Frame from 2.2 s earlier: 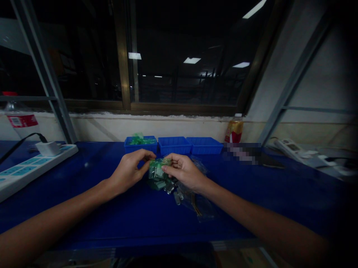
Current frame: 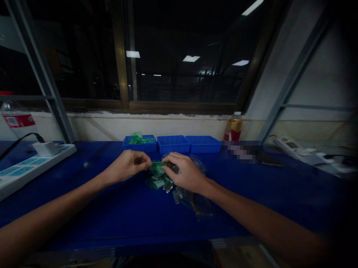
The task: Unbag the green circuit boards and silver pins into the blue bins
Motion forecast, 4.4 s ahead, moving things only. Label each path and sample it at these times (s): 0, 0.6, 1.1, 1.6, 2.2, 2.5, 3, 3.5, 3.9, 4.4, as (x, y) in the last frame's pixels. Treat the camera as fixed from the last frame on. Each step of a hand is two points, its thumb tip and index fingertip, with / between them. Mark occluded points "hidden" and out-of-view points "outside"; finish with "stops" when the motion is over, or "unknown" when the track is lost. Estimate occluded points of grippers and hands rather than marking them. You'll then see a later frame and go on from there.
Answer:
small green plastic bag of parts: (158, 168) (157, 168) (157, 168) (158, 167) (159, 163) (159, 160) (160, 163) (156, 157) (160, 160) (158, 161)
left hand: (152, 164)/(151, 167) (151, 164)/(151, 166) (151, 165)/(151, 167) (151, 163)/(151, 166) (152, 164)/(152, 167) (153, 164)/(153, 165) (151, 150)/(155, 168) (152, 156)/(151, 153) (155, 164)/(158, 162) (153, 154)/(158, 167)
right hand: (165, 167)/(162, 167) (165, 166)/(163, 166) (165, 166)/(163, 167) (167, 162)/(164, 160) (169, 149)/(165, 156) (166, 160)/(169, 156) (174, 160)/(167, 163) (164, 159)/(162, 159) (166, 151)/(161, 163) (164, 162)/(158, 161)

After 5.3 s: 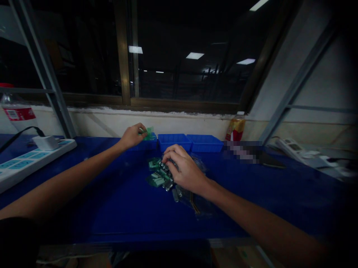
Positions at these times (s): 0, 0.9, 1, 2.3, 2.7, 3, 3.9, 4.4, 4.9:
small green plastic bag of parts: (154, 164) (154, 164) (154, 164) (160, 153) (159, 152) (159, 154) (160, 159) stops
left hand: (146, 134)/(145, 132) (155, 144)/(154, 138) (158, 156)/(157, 148) (154, 156)/(156, 152) (153, 152)/(153, 151) (154, 156)/(152, 154) (154, 163)/(156, 150) (156, 162)/(156, 153) (153, 168)/(157, 151)
right hand: (170, 161)/(163, 164) (171, 160)/(165, 162) (172, 160)/(166, 163) (165, 153)/(168, 159) (163, 160)/(165, 154) (165, 156)/(167, 157) (162, 162)/(158, 162) (165, 164)/(162, 165) (164, 166)/(158, 161)

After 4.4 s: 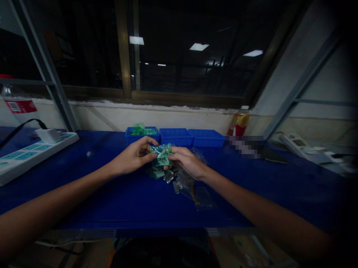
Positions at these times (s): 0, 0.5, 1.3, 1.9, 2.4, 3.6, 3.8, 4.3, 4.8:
small green plastic bag of parts: (162, 154) (162, 153) (162, 148) (156, 146) (153, 141) (158, 146) (166, 151) (158, 147) (165, 149)
left hand: (158, 155)/(158, 146) (155, 161)/(159, 144) (152, 139)/(157, 149) (152, 148)/(149, 143) (147, 144)/(147, 142) (154, 147)/(154, 146) (156, 156)/(162, 157) (150, 138)/(157, 149) (157, 156)/(158, 154)
right hand: (167, 157)/(163, 158) (166, 159)/(160, 154) (171, 154)/(163, 150) unknown

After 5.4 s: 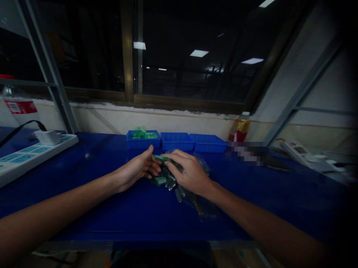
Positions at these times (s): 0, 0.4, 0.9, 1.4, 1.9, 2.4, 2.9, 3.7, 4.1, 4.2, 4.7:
small green plastic bag of parts: (161, 159) (162, 160) (158, 151) (163, 161) (161, 160) (167, 158) (163, 160) (169, 158) (169, 163) (166, 164) (161, 155)
left hand: (154, 146)/(162, 165) (160, 157)/(158, 162) (157, 152)/(155, 155) (153, 161)/(161, 157) (154, 146)/(160, 164) (164, 167)/(169, 161) (158, 148)/(163, 170) (166, 180)/(170, 162) (158, 148)/(163, 161) (162, 156)/(165, 163) (154, 158)/(159, 153)
right hand: (168, 162)/(160, 159) (172, 163)/(162, 153) (170, 152)/(168, 164) (168, 152)/(170, 161) (166, 165)/(162, 161) (170, 151)/(166, 165) (168, 166)/(159, 157) (167, 162)/(166, 150) (173, 163)/(166, 164) (172, 166)/(164, 170) (167, 157)/(165, 159)

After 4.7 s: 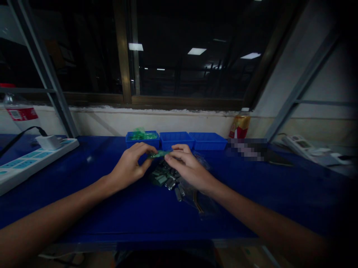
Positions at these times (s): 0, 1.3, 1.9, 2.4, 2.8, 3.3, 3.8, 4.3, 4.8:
small green plastic bag of parts: (159, 155) (130, 132) (133, 135) (136, 136) (136, 136) hidden hidden hidden hidden
green plastic bag of silver pins: (160, 177) (160, 177) (160, 177) (160, 177) (160, 177) (160, 177) (156, 176) (157, 167) (159, 159)
left hand: (152, 158)/(157, 154) (124, 134)/(123, 130) (128, 135)/(129, 132) (130, 136)/(132, 130) (133, 139)/(135, 136) (147, 151)/(147, 140) (156, 189)/(164, 174) (162, 161)/(161, 160) (156, 155)/(154, 159)
right hand: (165, 157)/(163, 159) (168, 159)/(164, 154) (166, 163)/(162, 159) (165, 164)/(162, 162) (165, 166)/(162, 164) (160, 180)/(157, 176) (167, 163)/(163, 162) (165, 161)/(166, 165) (166, 158)/(168, 160)

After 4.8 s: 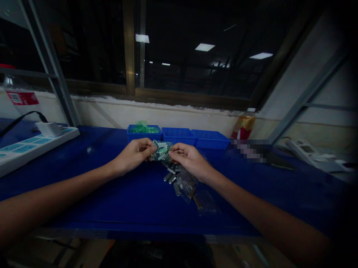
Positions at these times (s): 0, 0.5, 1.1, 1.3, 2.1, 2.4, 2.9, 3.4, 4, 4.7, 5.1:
green plastic bag of silver pins: (162, 151) (165, 153) (165, 152) (165, 152) (161, 151) (168, 150) (161, 153) (168, 155) (165, 152) (165, 152) (164, 156)
left hand: (158, 148)/(156, 152) (159, 152)/(157, 155) (155, 155)/(158, 154) (156, 152)/(158, 157) (157, 147)/(156, 147) (161, 158)/(164, 159) (158, 145)/(164, 156) (159, 162)/(171, 150) (161, 148)/(160, 155) (160, 146)/(162, 157) (162, 150)/(161, 157)
right hand: (168, 153)/(170, 154) (172, 150)/(175, 155) (172, 151)/(173, 153) (173, 151)/(173, 152) (173, 152)/(168, 151) (174, 143)/(172, 155) (170, 159)/(163, 155) (170, 149)/(168, 158) (172, 155)/(163, 148) (169, 156)/(160, 151) (175, 159)/(158, 152)

